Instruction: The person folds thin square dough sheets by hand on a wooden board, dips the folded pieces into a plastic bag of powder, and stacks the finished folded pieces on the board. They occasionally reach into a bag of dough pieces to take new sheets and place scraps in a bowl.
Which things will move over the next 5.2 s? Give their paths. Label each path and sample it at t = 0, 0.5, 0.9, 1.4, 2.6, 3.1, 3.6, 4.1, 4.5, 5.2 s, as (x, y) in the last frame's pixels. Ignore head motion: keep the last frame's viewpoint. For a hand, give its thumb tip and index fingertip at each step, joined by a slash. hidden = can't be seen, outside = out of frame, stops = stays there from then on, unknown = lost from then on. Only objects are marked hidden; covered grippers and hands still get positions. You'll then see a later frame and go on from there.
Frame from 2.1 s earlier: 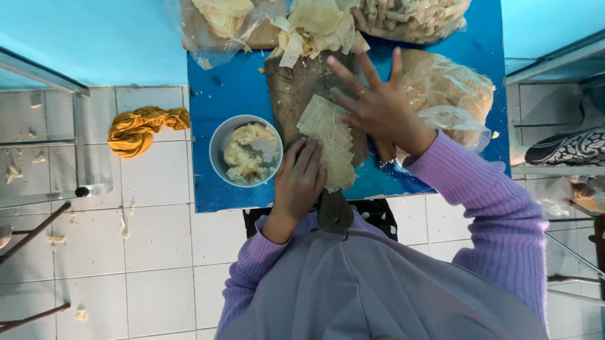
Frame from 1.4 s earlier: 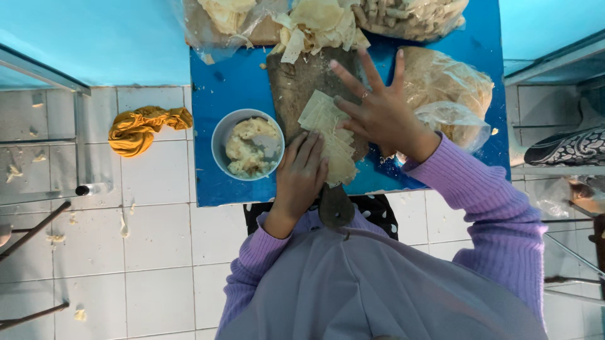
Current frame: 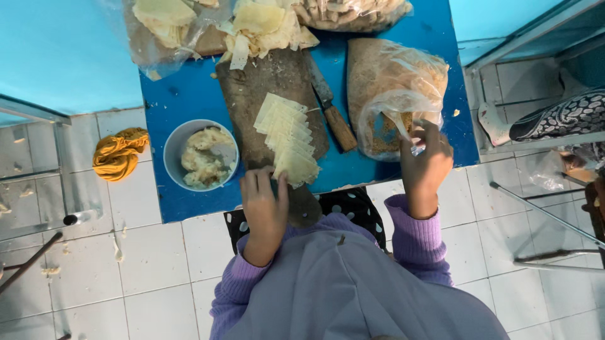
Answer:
white plastic spoon: (401, 127) (416, 135) (398, 142) (325, 165) (391, 135) stops
thin dough sheet: (296, 170) (301, 170) (302, 171) (297, 175) (294, 173) (290, 176) (289, 173) (286, 174) (284, 173) (280, 164)
left hand: (284, 174)/(274, 171) (286, 178)/(277, 173) (288, 178)/(282, 173) (284, 180)/(275, 170) (283, 179)/(276, 171) (282, 182)/(275, 172) (285, 188)/(286, 176) (283, 193)/(284, 178) (286, 190)/(285, 176) (282, 179)/(281, 170)
right hand: (402, 138)/(417, 124) (442, 139)/(455, 129) (430, 145)/(446, 133) (355, 161)/(365, 152) (370, 158)/(382, 150) (305, 174)/(323, 153) (301, 181)/(313, 166) (309, 190)/(299, 175) (299, 185)/(297, 170) (299, 177)/(287, 165)

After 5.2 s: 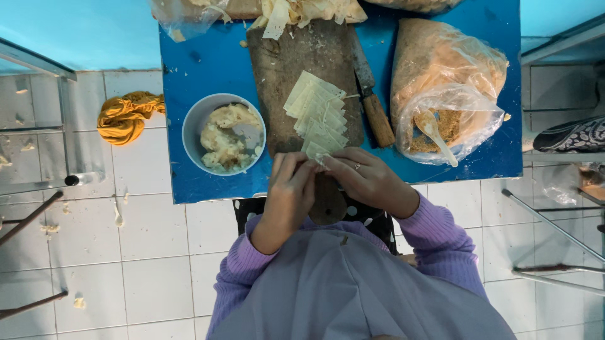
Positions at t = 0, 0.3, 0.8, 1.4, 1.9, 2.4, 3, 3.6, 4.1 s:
thin dough sheet: (319, 157) (317, 154) (313, 150) (310, 140) (305, 136) (323, 140) (353, 162) (361, 175) (365, 193)
left hand: (313, 172)/(315, 162) (318, 171)/(317, 158) (312, 165)/(312, 155) (306, 156)/(306, 144) (304, 148)/(303, 140) (322, 160)/(316, 135) (354, 171)/(346, 158) (357, 182)/(354, 164) (359, 195)/(353, 183)
right hand: (334, 172)/(324, 158) (330, 167)/(321, 139) (327, 154)/(313, 127) (320, 158)/(309, 134) (322, 153)/(308, 132) (339, 140)/(343, 106) (366, 168)/(384, 121) (369, 191)/(383, 165) (369, 196)/(380, 189)

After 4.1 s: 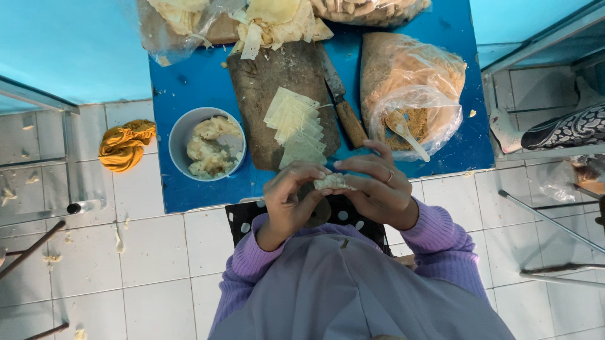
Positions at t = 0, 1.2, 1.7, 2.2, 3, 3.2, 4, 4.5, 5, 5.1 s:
white plastic spoon: (406, 134) (406, 134) (406, 134) (406, 134) (429, 120) (422, 122) (399, 146) (315, 167) (419, 128) (407, 127)
thin dough sheet: (332, 183) (333, 195) (350, 153) hidden hidden hidden hidden hidden hidden hidden
thin dough sheet: (302, 161) (302, 161) (302, 161) (305, 155) (315, 159) (314, 163) (309, 166) (302, 165) stops
left hand: (329, 187)/(321, 175) (333, 198)/(320, 188) (322, 192)/(304, 163) (293, 162)/(283, 150) (300, 158)/(288, 152) (299, 163)/(286, 153) (297, 169)/(280, 151) (286, 172)/(272, 156) (291, 170)/(290, 166) (293, 171)/(292, 166)
right hand: (336, 186)/(343, 178) (346, 193)/(343, 197) (359, 160)/(369, 127) (475, 8)/outside (450, 127)/(460, 122) (445, 129)/(457, 123) (426, 146)/(441, 133) (350, 179)/(360, 177) (432, 142)/(453, 136) (401, 150)/(415, 140)

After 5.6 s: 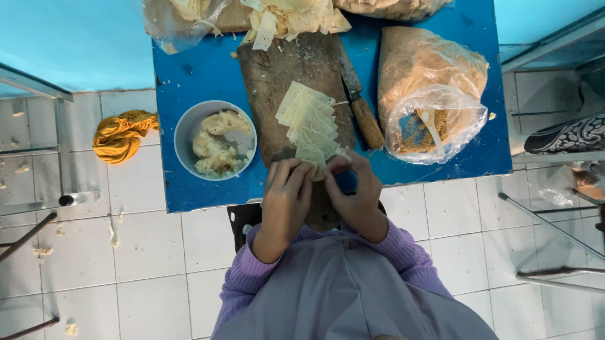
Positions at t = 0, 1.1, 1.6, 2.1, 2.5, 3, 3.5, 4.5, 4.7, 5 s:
white plastic spoon: (432, 128) (432, 128) (432, 128) (432, 128) (432, 128) (432, 128) (432, 128) (426, 124) (442, 130) (457, 118)
thin dough sheet: (317, 166) (313, 160) (312, 154) (309, 146) (307, 144) (306, 137) (348, 157) hidden hidden hidden
left hand: (309, 175)/(310, 164) (311, 173)/(308, 166) (311, 172)/(309, 161) (304, 162)/(308, 151) (302, 158)/(302, 151) (300, 148)/(296, 129) (338, 166)/(320, 136) (316, 153)/(302, 147) (317, 155)/(304, 151) (320, 155)/(312, 150)
right hand: (326, 171)/(341, 154) (322, 168)/(325, 144) (323, 168)/(319, 146) (319, 155)/(314, 139) (322, 153)/(309, 139) (320, 140)/(318, 123) (360, 161)/(359, 125) (433, 142)/(448, 124) (443, 136)/(465, 122) (468, 121)/(485, 114)

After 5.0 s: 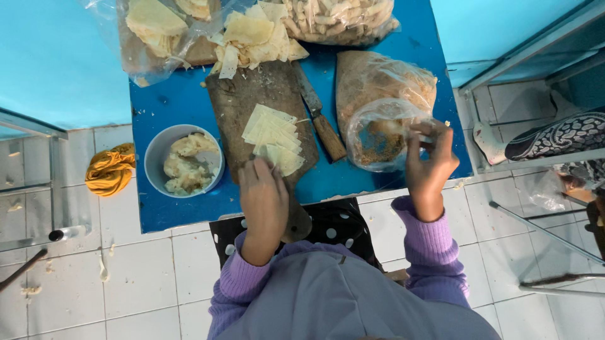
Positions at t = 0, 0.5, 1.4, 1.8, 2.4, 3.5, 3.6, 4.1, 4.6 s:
white plastic spoon: (402, 127) (389, 145) (295, 175) (308, 171) (379, 143) stops
thin dough sheet: (284, 161) (285, 177) (283, 180) (282, 179) (281, 181) (274, 178) (274, 177) (275, 172) (272, 170)
left hand: (278, 170)/(269, 165) (277, 180)/(267, 166) (269, 188)/(255, 170) (268, 188)/(255, 172) (265, 187)/(262, 178) (271, 200)/(268, 187) (271, 199)/(268, 186) (267, 186)/(267, 177) (268, 185)/(266, 176)
right hand: (411, 129)/(423, 122) (404, 143)/(419, 132) (320, 183)/(333, 176) (336, 169)/(351, 160) (316, 176)/(328, 162) (288, 197)/(280, 182) (286, 193)/(279, 178) (283, 179)/(279, 160) (279, 180)/(270, 162)

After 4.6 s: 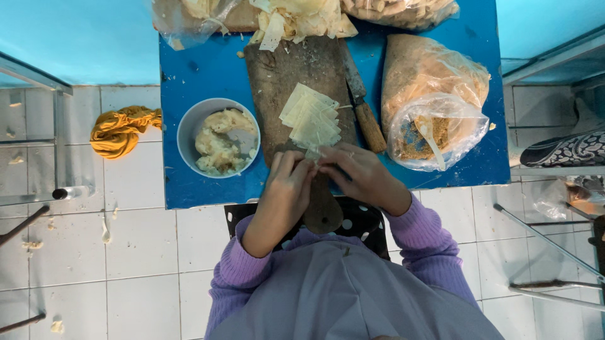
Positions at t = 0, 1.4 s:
thin dough sheet: (315, 158) (317, 141)
left hand: (312, 174)/(312, 165) (314, 154)/(310, 133)
right hand: (324, 170)/(320, 150) (333, 143)/(341, 106)

